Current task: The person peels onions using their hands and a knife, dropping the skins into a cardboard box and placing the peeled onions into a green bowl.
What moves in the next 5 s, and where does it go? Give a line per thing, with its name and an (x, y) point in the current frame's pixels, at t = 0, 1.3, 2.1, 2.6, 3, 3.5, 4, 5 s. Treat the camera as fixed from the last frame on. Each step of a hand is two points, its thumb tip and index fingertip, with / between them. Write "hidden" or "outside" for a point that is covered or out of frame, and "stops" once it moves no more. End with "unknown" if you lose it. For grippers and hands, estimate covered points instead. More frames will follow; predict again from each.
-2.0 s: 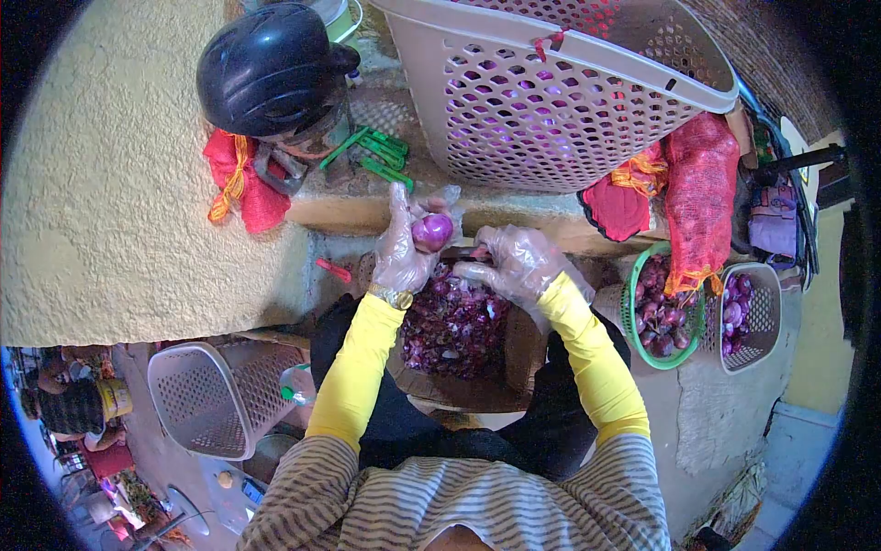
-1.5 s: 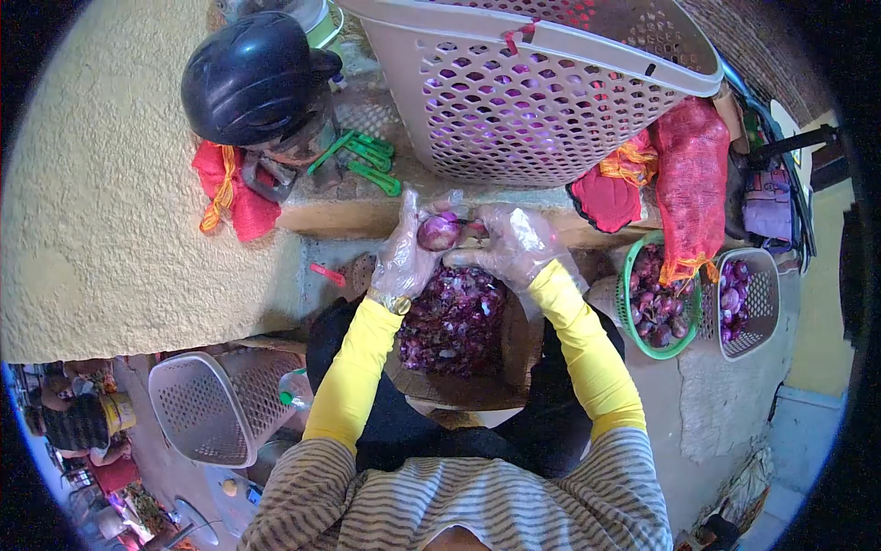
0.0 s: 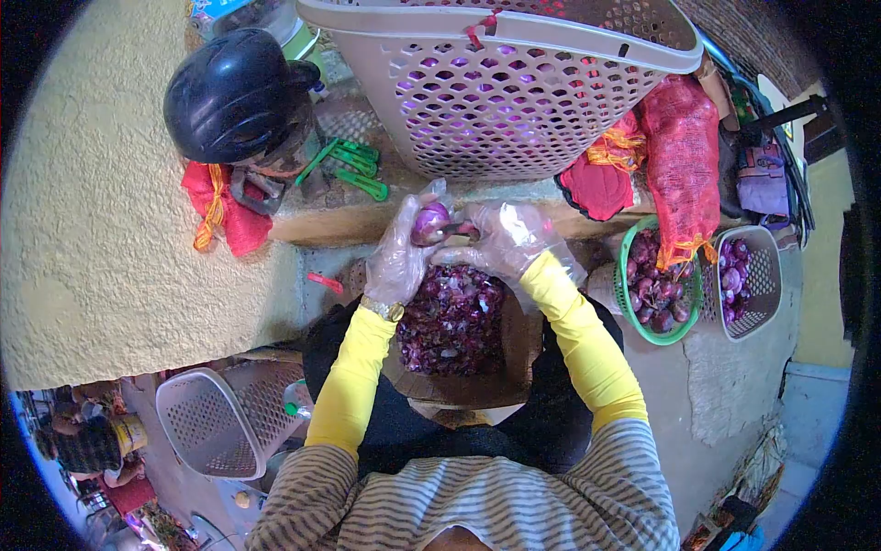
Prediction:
left hand: (403, 200)/(436, 191) (438, 220)/(448, 200) (406, 203)/(438, 198) (416, 207)/(434, 191) (414, 203)/(436, 190) (428, 211)/(441, 187) (415, 203)/(440, 189) (398, 205)/(440, 198)
right hand: (438, 262)/(461, 222) (438, 269)/(460, 227) (440, 257)/(469, 223) (440, 251)/(459, 220) (437, 251)/(454, 215) (447, 247)/(472, 215) (445, 244)/(471, 219) (431, 251)/(452, 210)

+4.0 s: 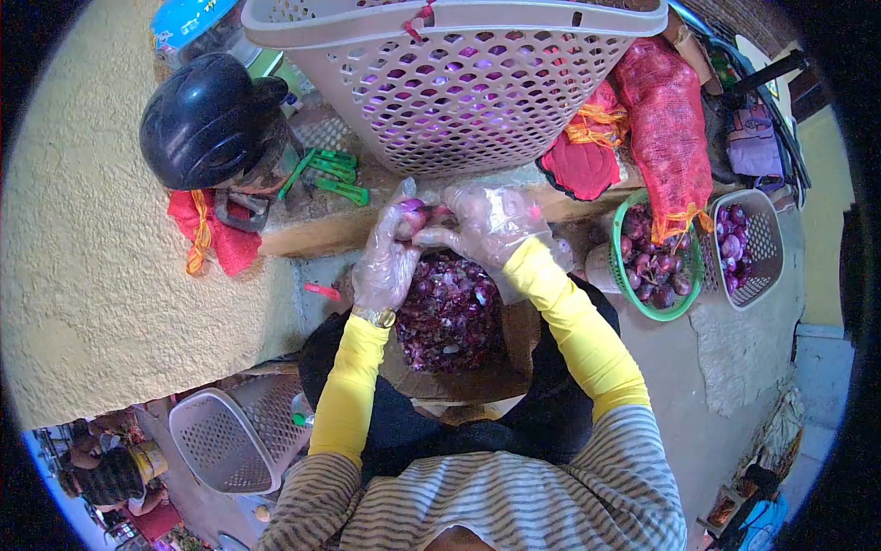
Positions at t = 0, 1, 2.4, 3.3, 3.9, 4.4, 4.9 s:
left hand: (388, 205)/(414, 188) (372, 210)/(414, 197) (375, 211)/(399, 188) (373, 208)/(392, 185) (370, 207)/(395, 186) stops
right hand: (422, 243)/(447, 214) (407, 252)/(426, 208) (413, 244)/(438, 218) (408, 238)/(440, 223) (407, 242)/(431, 218) (410, 245)/(439, 222) (413, 244)/(446, 220)

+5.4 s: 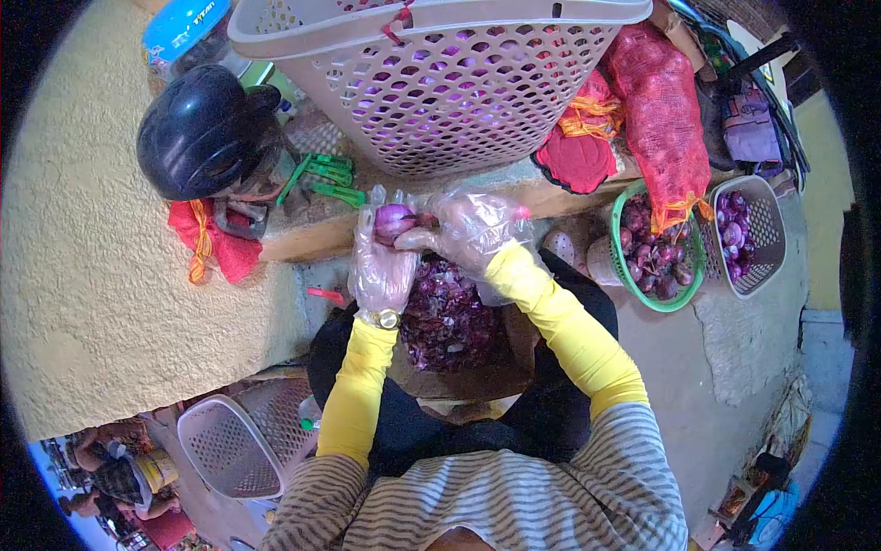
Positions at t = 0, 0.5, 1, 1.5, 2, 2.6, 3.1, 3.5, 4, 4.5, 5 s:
left hand: (363, 213)/(380, 188) (371, 212)/(390, 186) (371, 217)/(393, 191) (371, 216)/(393, 193) (359, 212)/(392, 189) (372, 205)/(408, 192) (368, 206)/(407, 194) (369, 205)/(407, 198) (366, 205)/(405, 202) (369, 206)/(400, 198) (356, 210)/(391, 190)
right hand: (401, 247)/(424, 218) (406, 249)/(433, 216) (407, 252)/(437, 217) (405, 256)/(443, 221) (408, 255)/(443, 219) (410, 256)/(428, 219) (412, 253)/(424, 210) (402, 257)/(425, 218) (402, 256)/(421, 217) (394, 262)/(420, 224) (396, 265)/(423, 224)

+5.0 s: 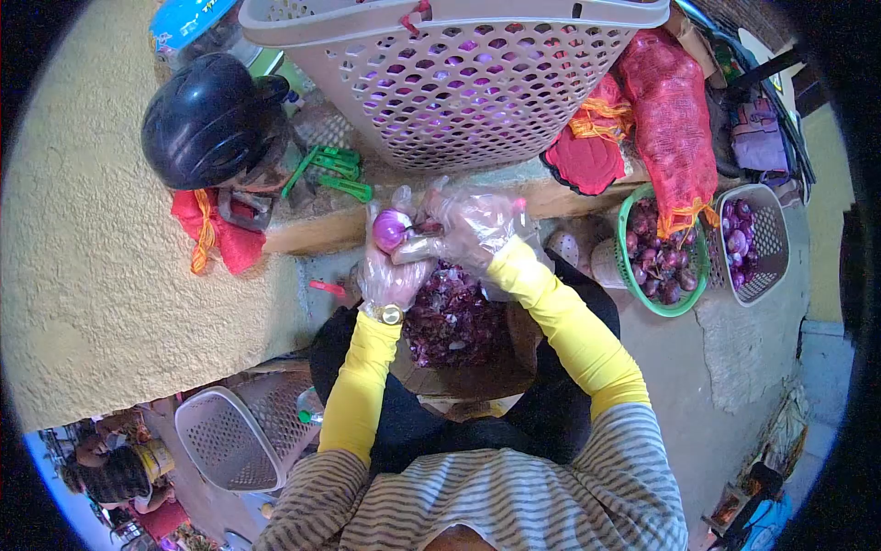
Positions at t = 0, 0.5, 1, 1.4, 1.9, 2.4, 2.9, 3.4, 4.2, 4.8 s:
small knife with pink handle: (428, 227) (427, 227) (448, 195) (459, 197) (435, 217) (428, 218) stops
right hand: (404, 261)/(432, 220) (406, 260)/(430, 219) (419, 206)/(451, 200) (433, 203)/(442, 201) (411, 240)/(434, 219) (400, 244)/(427, 217) (398, 238)/(430, 232) (399, 245)/(434, 220) (403, 243)/(433, 213) (396, 244)/(426, 222)

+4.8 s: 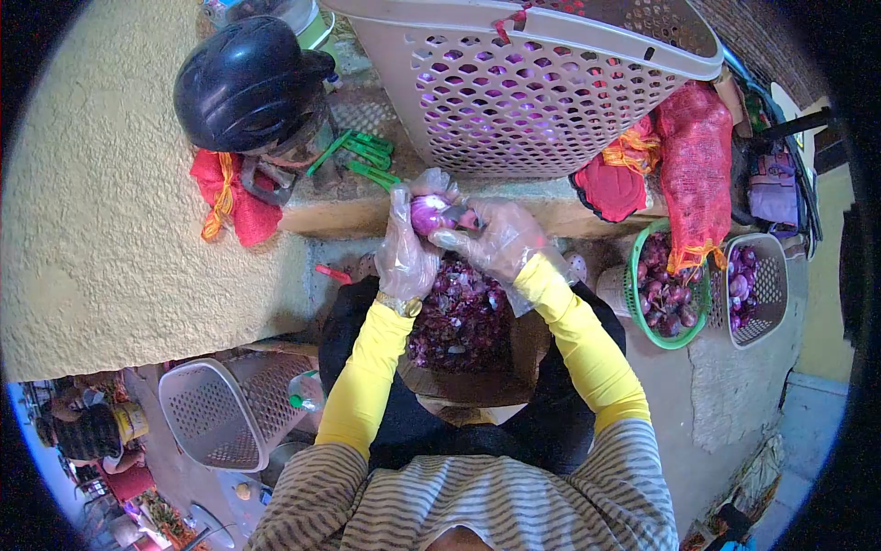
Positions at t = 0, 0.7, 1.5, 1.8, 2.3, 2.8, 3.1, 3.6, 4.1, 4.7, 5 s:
left hand: (390, 192)/(433, 183) (387, 192)/(430, 180) (388, 195)/(430, 182) (387, 211)/(429, 185) (390, 193)/(434, 188) (397, 191)/(437, 178) (404, 191)/(431, 173) (407, 195)/(427, 178) (401, 196)/(429, 187) (424, 214)/(431, 189) (419, 202)/(437, 187)
right hand: (434, 241)/(462, 224) (437, 238)/(470, 223) (440, 235)/(468, 239) (436, 249)/(465, 237) (438, 245)/(467, 222) (450, 225)/(477, 216) (479, 195)/(482, 209) (447, 251)/(480, 226) stops

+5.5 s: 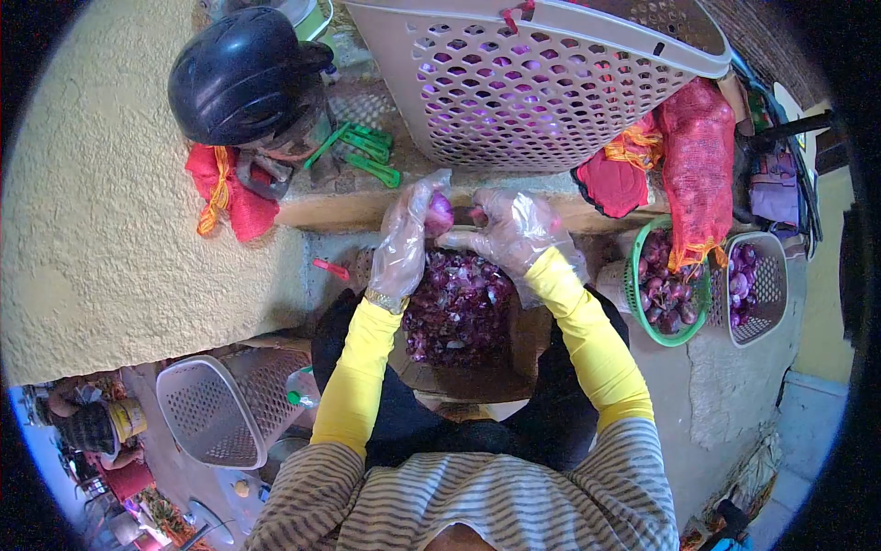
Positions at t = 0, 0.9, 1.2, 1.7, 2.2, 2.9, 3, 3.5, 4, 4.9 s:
left hand: (421, 190)/(444, 182) (428, 192)/(444, 183) (425, 193)/(442, 184) (425, 192)/(441, 184) (421, 193)/(445, 181) (416, 186)/(444, 177) (416, 186)/(444, 176) (414, 184)/(458, 171) (414, 195)/(449, 188) (409, 188)/(448, 181)
right hand: (442, 246)/(473, 216) (444, 246)/(468, 212) (446, 247)/(467, 210) (441, 246)/(462, 208) (437, 245)/(451, 204) (437, 249)/(449, 203) (440, 247)/(454, 202) (443, 252)/(458, 203) (446, 258)/(463, 202) (444, 236)/(463, 237)

